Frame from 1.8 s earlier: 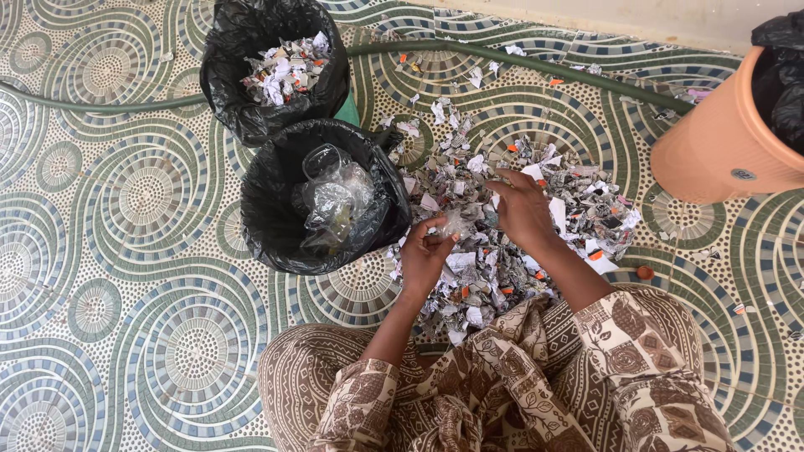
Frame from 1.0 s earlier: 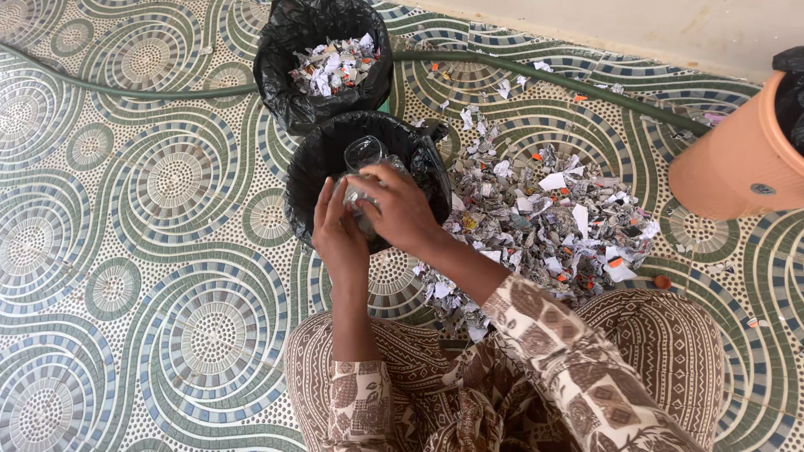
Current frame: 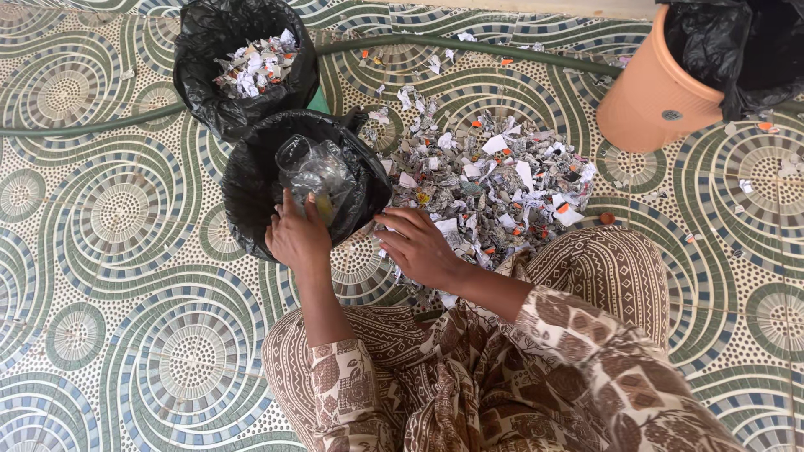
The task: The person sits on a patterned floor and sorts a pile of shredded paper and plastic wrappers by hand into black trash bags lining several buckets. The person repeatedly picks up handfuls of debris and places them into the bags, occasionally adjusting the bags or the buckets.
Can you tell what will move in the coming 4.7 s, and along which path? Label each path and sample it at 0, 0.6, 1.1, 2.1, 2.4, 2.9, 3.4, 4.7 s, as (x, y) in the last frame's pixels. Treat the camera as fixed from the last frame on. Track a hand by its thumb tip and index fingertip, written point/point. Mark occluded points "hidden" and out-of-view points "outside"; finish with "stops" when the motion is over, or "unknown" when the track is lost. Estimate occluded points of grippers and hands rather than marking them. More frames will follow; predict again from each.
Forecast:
pile of shredded paper: (490, 195) (482, 194) (478, 193) (472, 194) (484, 186) stops
crumpled clear plastic wrapper: hidden hidden hidden (488, 161) (479, 142) (417, 203) (439, 203) (420, 175)
left hand: (308, 197)/(283, 190) (301, 184)/(294, 177) (307, 184)/(303, 177) (348, 187)/(345, 176) (367, 192)/(364, 183) (429, 211)/(402, 192) (429, 218)/(423, 196) (417, 218)/(414, 197)
right hand: (380, 250)/(373, 231) (500, 204)/(485, 182) (463, 292)/(451, 242) (481, 166)/(486, 148) (469, 160)/(480, 138) (431, 218)/(426, 206) (459, 198)/(457, 192) (452, 203)/(449, 196)

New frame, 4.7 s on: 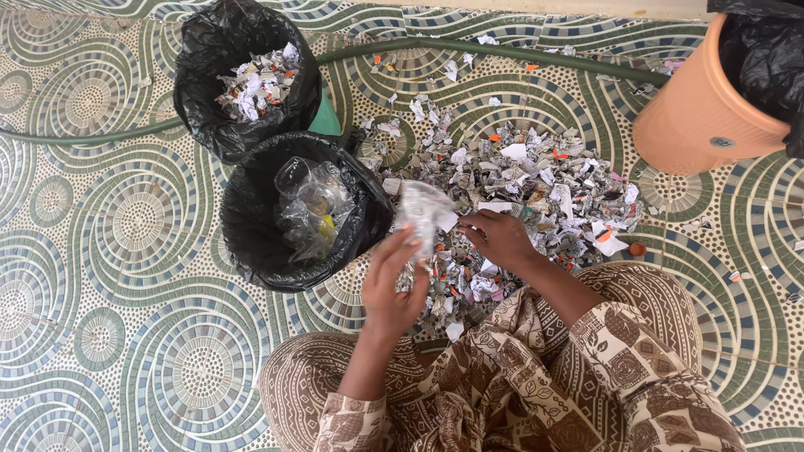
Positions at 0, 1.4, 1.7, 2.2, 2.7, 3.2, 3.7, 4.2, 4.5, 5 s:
pile of shredded paper: (509, 213) (502, 217) (500, 220) (503, 216) (501, 208) (508, 217) (513, 223) (497, 235) (486, 212) (472, 214)
crumpled clear plastic wrapper: (423, 211) (311, 200) stops
left hand: (418, 260)/(413, 241) (371, 249)/(374, 244) (444, 247)/(448, 236) (425, 229)/(393, 204) (413, 174)/(373, 165) (458, 192)/(441, 173) (441, 189)/(419, 179) (421, 192)/(397, 174) (421, 180)/(390, 163) (418, 181)/(382, 165)
right hand: (464, 231)/(462, 222) (422, 323)/(390, 290) (440, 275)/(435, 255) (545, 159)/(557, 140) (555, 135)/(576, 125) (468, 185)/(477, 168) (566, 133)/(578, 134) (500, 162)/(495, 171) (526, 95)/(551, 73) (424, 144)/(417, 138)

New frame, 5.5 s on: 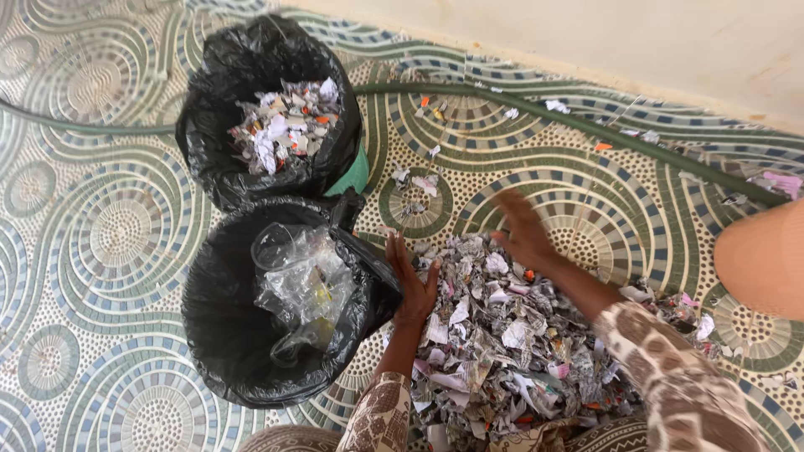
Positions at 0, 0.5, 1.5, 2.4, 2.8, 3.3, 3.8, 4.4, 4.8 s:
orange plastic bucket: (766, 260) (766, 260) (802, 202) (503, 244) (612, 208) (695, 171) (698, 174) (673, 255) outside
black trash bag: hidden hidden outside (516, 410) (511, 366) (579, 337) (561, 343) (524, 344) (577, 309)
pile of shredded paper: (509, 339) (485, 343) (561, 434) stops
left hand: (437, 259)/(401, 233) (438, 266)/(393, 242) (476, 344)/(474, 320) (440, 334)/(461, 320) (453, 352)/(488, 317) (517, 309)/(519, 260) (497, 279)/(522, 265) (485, 277)/(492, 281) (485, 275)/(497, 278)
right hand: (491, 229)/(495, 196) (398, 225)/(385, 212) outside (647, 344)/(624, 327) (674, 317)/(651, 296) (747, 305)/(704, 274) (735, 308)/(699, 278) (776, 322)/(730, 285) outside/(801, 284)

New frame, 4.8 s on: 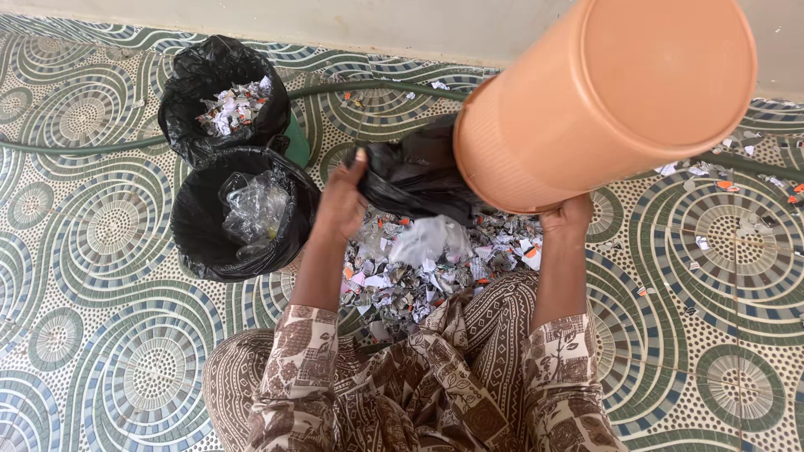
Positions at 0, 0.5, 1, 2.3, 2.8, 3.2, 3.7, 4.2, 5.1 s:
orange plastic bucket: (601, 100) (618, 101) (602, 116) (567, 104) stops
black trash bag: (417, 173) (398, 183) (398, 207) (383, 223) (384, 218) (379, 228) (435, 247) (488, 237) (480, 236)
left hand: (353, 157)/(364, 160) (304, 168)/(320, 162) (316, 219)/(330, 214) (305, 262)/(311, 251) (302, 253)/(309, 238) (316, 261)/(327, 247) (360, 253)/(365, 249) (423, 272)/(419, 244) (449, 267)/(460, 258)
right hand: (588, 162)/(567, 148) (623, 177)/(620, 166) (571, 154)/(584, 145) (432, 187)/(418, 179) (448, 214)/(430, 218) (452, 197)/(438, 190) (455, 253)/(487, 192) (501, 246)/(504, 211) (538, 205)/(546, 178)

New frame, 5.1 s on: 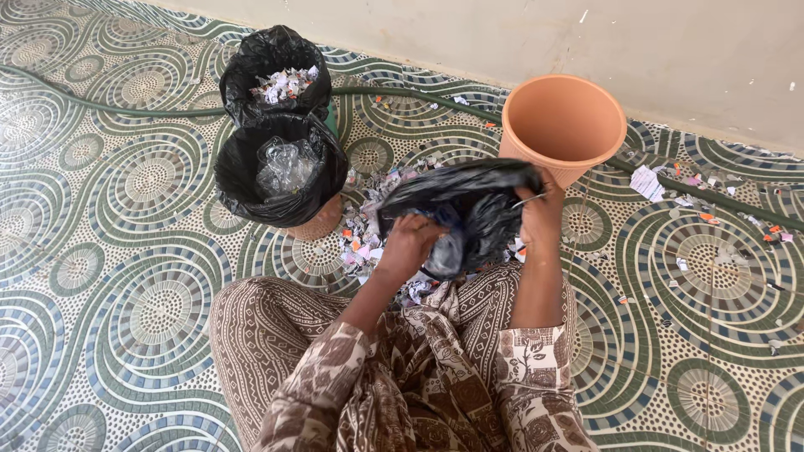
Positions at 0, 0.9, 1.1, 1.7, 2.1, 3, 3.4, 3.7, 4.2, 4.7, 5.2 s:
black trash bag: (462, 207) (479, 211) (472, 212) (436, 184) (456, 198) (474, 218) (576, 91) (590, 100) (577, 94) (582, 99) (566, 108)
clear wrapper with blue print: (443, 245) (335, 262) (365, 259) stops
left hand: (433, 232)/(443, 225) (393, 254)/(400, 245) (380, 262)/(355, 206) (353, 214)/(352, 205) (359, 221)/(341, 193) (358, 202)/(378, 190) (465, 126)/(465, 63) (477, 115)/(487, 50) (481, 78)/(510, 26) (492, 75)/(515, 49) (476, 101)/(491, 82)
right hand: (514, 187)/(522, 163) (537, 181)/(549, 162) (525, 185)/(532, 159) (524, 182)/(527, 157) (484, 209)/(480, 190) (567, 183)/(578, 152) (672, 113)/(700, 69) (680, 121)/(696, 83) (669, 89)/(682, 74) (665, 111)/(666, 101) (617, 127)/(613, 131)

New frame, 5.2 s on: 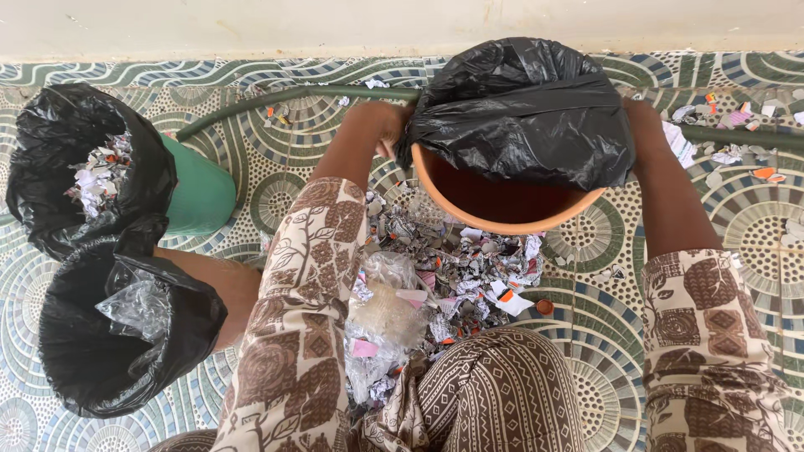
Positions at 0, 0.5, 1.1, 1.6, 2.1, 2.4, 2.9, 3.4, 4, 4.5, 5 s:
black trash bag: (521, 116) (537, 198) (528, 156) (531, 167) (513, 148) (464, 152) (517, 130) (478, 141) (477, 136) (516, 144) (513, 146)
left hand: (390, 149)/(407, 105) (391, 235)/(407, 174) (443, 221)/(436, 205) (409, 201)/(416, 192) (525, 185)/(561, 116) (476, 210)/(509, 179) (495, 128)/(490, 109) (386, 51)/(416, 71) (391, 171)/(390, 171) (472, 103)/(469, 74) outside
right hand: (606, 112)/(602, 114) (676, 185)/(681, 154) (625, 199)/(637, 185) (697, 209)/(724, 189) (526, 206)/(585, 160) (527, 253)/(609, 158) (617, 188)/(610, 167) (555, 196)/(564, 168) (547, 191)/(557, 176) (610, 176)/(620, 160) (579, 172)/(593, 146)

